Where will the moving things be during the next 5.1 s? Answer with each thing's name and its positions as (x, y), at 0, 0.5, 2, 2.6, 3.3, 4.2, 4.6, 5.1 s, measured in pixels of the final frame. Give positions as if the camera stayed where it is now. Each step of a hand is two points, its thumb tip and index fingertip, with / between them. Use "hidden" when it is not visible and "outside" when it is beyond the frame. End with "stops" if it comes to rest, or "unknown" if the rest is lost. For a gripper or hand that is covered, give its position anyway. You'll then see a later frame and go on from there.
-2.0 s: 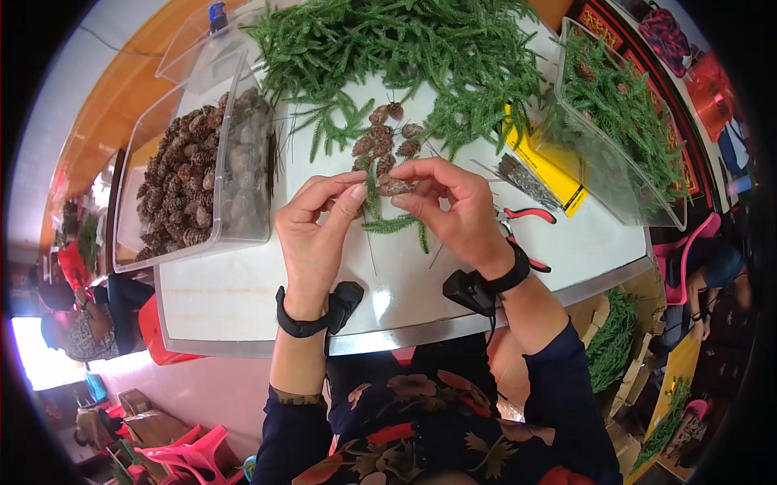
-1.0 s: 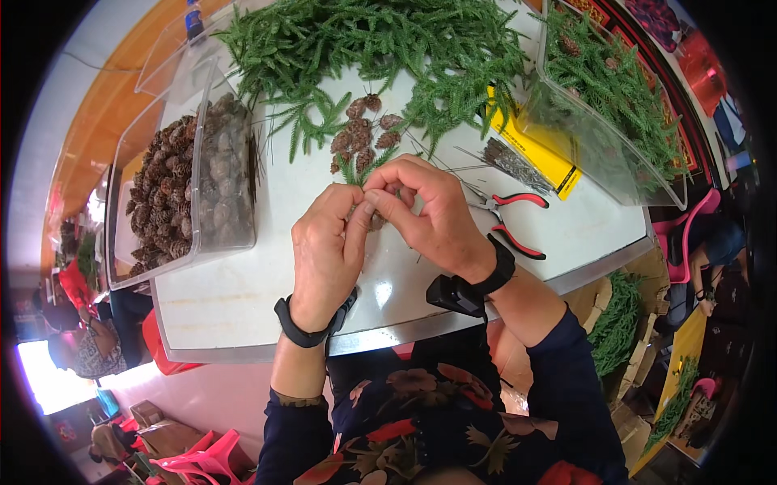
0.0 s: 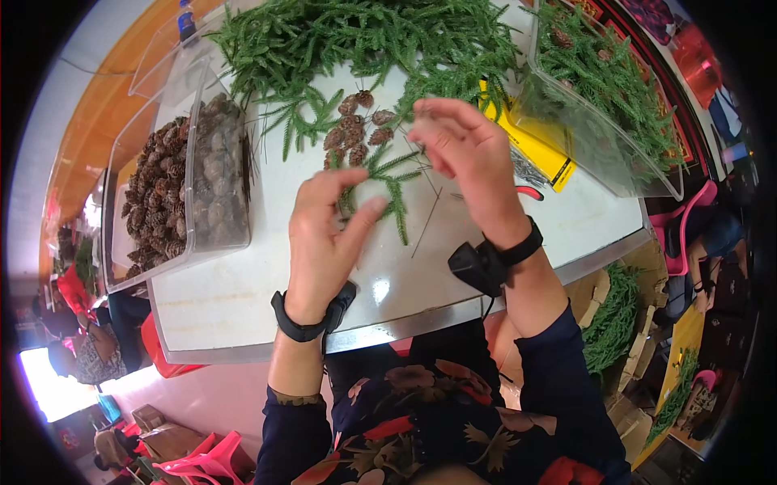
wired brown pine cone: (421, 121) (426, 116) (374, 204) (395, 184) (399, 201) (399, 169) (398, 166) (378, 189)
green artificial fir sprig: (378, 183) (371, 189) (324, 164) (364, 182) (345, 172) (336, 165) (342, 167) (353, 173)
left hand: (372, 196)/(361, 180) (351, 206)/(340, 183) (301, 187)/(284, 148) (346, 193)/(340, 163) (326, 183)/(327, 168) (316, 183)/(321, 167) (326, 187)/(329, 169) (332, 190)/(334, 170)
right hand: (412, 134)/(408, 111) (424, 121)/(419, 105) (388, 200)/(358, 180) (395, 203)/(379, 165) (404, 227)/(375, 149) (395, 184)/(395, 163) (393, 182)/(395, 161) (370, 196)/(373, 171)

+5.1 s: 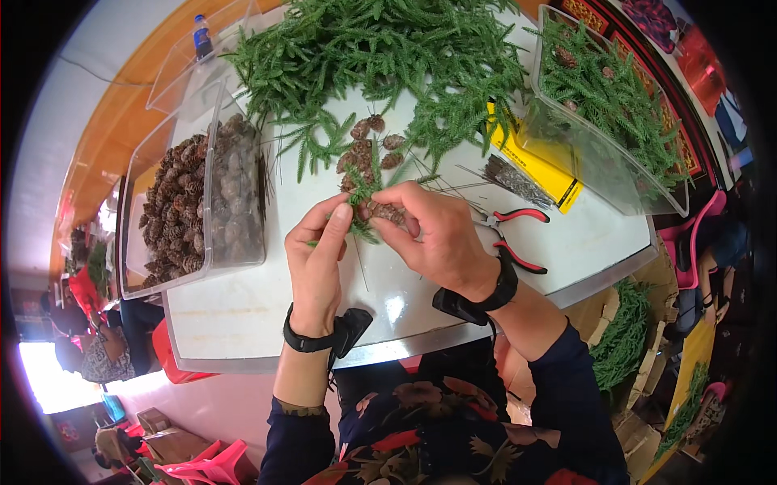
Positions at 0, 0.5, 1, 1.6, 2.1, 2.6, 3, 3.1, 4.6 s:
wired brown pine cone: (386, 213) (377, 226) (376, 263) (387, 328) (400, 347) (403, 363) hidden hidden hidden
green artificial fir sprig: (363, 198) (367, 201) (367, 230) (392, 314) (408, 336) (420, 368) (407, 350) (404, 347) (410, 367)
left hand: (343, 213)/(345, 194) (342, 213)/(349, 203) (353, 245)/(349, 235) (377, 308)/(378, 298) (393, 325)/(398, 315) (403, 335)/(414, 333) (407, 339)/(406, 334) (403, 339)/(399, 333) (405, 357)/(405, 352)
right hand: (379, 220)/(381, 197) (367, 235)/(371, 214) (365, 275)/(372, 247) (390, 292)/(381, 279) (414, 312)/(407, 306) (437, 338)/(417, 336) (424, 336)/(418, 328) (429, 327)/(427, 317) (426, 352)/(425, 342)

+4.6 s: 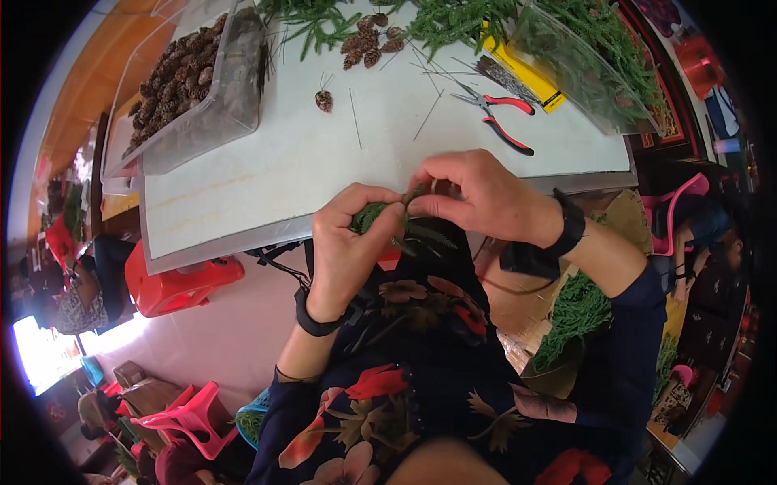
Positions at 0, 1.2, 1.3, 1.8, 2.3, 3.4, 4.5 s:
green artificial fir sprig: (403, 223) (390, 257) (391, 258) (393, 264) (401, 256) (423, 289) (423, 263)
red and black needle-nose pliers: (494, 112) (492, 110) (500, 113) (441, 249) (448, 238) (447, 221) (451, 218)
left hand: (399, 210)/(399, 206) (375, 242)/(373, 236) (375, 243)/(371, 235) (385, 251)/(381, 242) (385, 238)/(386, 232) (404, 262)/(416, 250) (408, 238)/(410, 234)
right hand: (421, 205)/(419, 195) (501, 129)/(505, 107) (503, 126)/(510, 111) (455, 261)/(450, 241) (461, 247)/(452, 226) (462, 208)/(437, 200) (462, 219)/(443, 199)

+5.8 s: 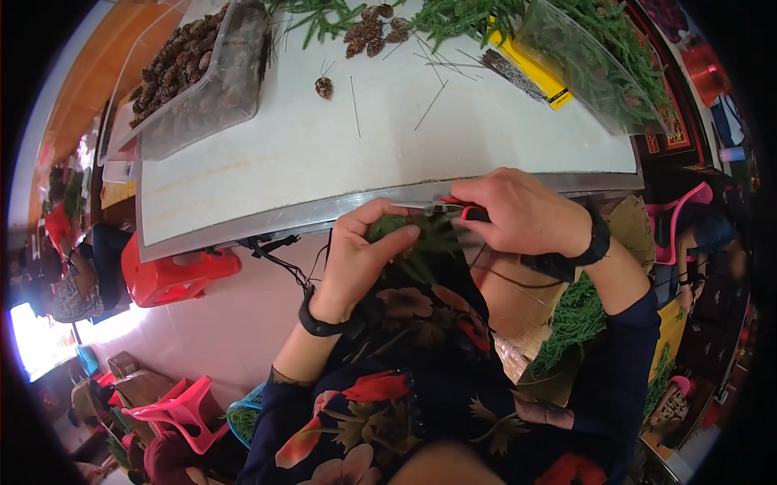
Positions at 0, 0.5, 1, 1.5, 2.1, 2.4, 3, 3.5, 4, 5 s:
wired brown pine cone: hidden hidden hidden (382, 190) hidden hidden hidden hidden hidden (396, 210)
green artificial fir sprig: (420, 236) (410, 224) (403, 210) (415, 206) (391, 187) (399, 194) (404, 204) (405, 211) (410, 214) (416, 211)
red and black needle-nose pliers: (455, 209) (453, 207) (447, 196) (436, 152) (438, 178) (446, 182) (448, 195) (447, 203) (452, 209) (454, 192)
left hand: (411, 231)/(416, 214) (389, 204)/(392, 193) (384, 190)/(387, 181) (382, 168)/(399, 165) (371, 174)/(377, 164) (379, 175)/(386, 170) (386, 181)/(394, 181) (389, 191)/(396, 189) (398, 202)/(400, 193) (391, 196)/(401, 180)
right hand: (464, 224)/(461, 202) (458, 227)/(473, 209) (454, 219)/(468, 198) (478, 141)/(476, 134) (449, 199)/(447, 177) (452, 211)/(443, 191) (457, 223)/(458, 206) (449, 229)/(459, 209) (457, 236)/(468, 215) (464, 216)/(473, 188)

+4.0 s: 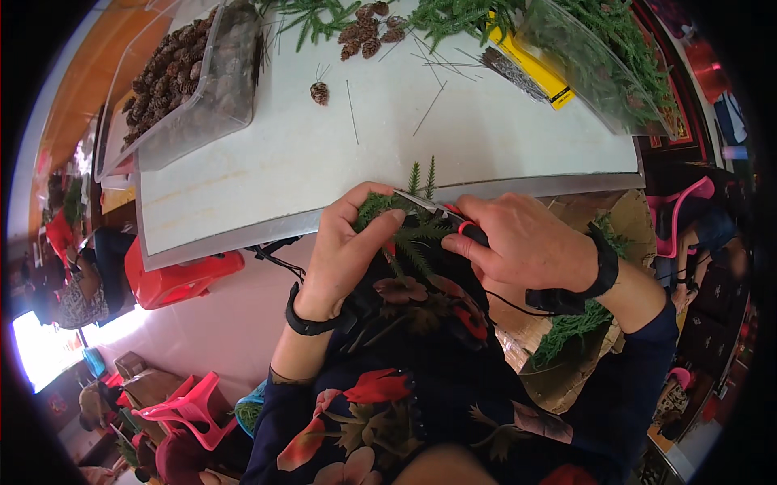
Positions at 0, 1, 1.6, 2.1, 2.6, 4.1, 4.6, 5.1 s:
green artificial fir sprig: (410, 222) (416, 219) (418, 226) (418, 223) (413, 198) hidden hidden hidden
red and black needle-nose pliers: (452, 217) (454, 198) (459, 198) (460, 198) (455, 212) (528, 106) (470, 108) (473, 110)
left hand: (398, 211)/(400, 201) (391, 206)/(400, 187) (384, 203)/(398, 187) (391, 203)/(402, 187) (388, 207)/(391, 185) (381, 223)/(368, 184) (366, 208)/(355, 180) (319, 93)/(303, 82)
right hand: (456, 245)/(468, 222) (463, 223)/(473, 194) (474, 221)/(478, 193) (458, 225)/(460, 201) (447, 234)/(448, 214) (519, 125)/(531, 97) (456, 131)/(474, 100) (456, 131)/(471, 98)

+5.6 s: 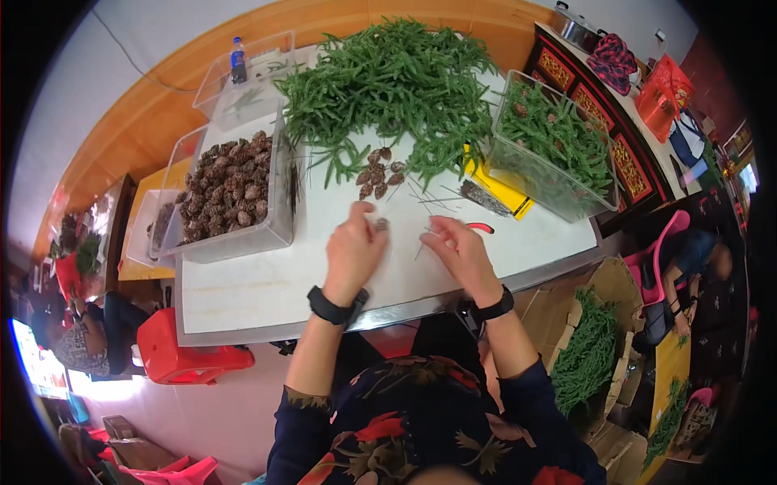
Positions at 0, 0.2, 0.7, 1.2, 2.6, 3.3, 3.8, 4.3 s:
wired brown pine cone: (380, 226) (421, 240) (493, 248) (495, 254) (499, 227) (391, 193) (401, 184) (406, 179)
small bunch of pine cones: (378, 173) (378, 173) (375, 170) (379, 213) (362, 228) stops
green artificial fir sprig: hidden hidden hidden hidden (392, 168) (367, 170) (372, 173) (358, 172)
left hand: (378, 233)/(365, 212) (423, 247)/(410, 220) (407, 165)/(400, 156) (384, 198)/(376, 194) (373, 178)/(374, 166) (355, 183)/(352, 171) (340, 175)/(354, 169) (343, 183)/(350, 177)
right hand: (427, 242)/(435, 221) (430, 234)/(420, 230) (503, 235)/(490, 234) (506, 241)/(493, 242) (507, 213)/(497, 216) (396, 174)/(387, 180) (399, 169)/(389, 175) (414, 159)/(401, 164)

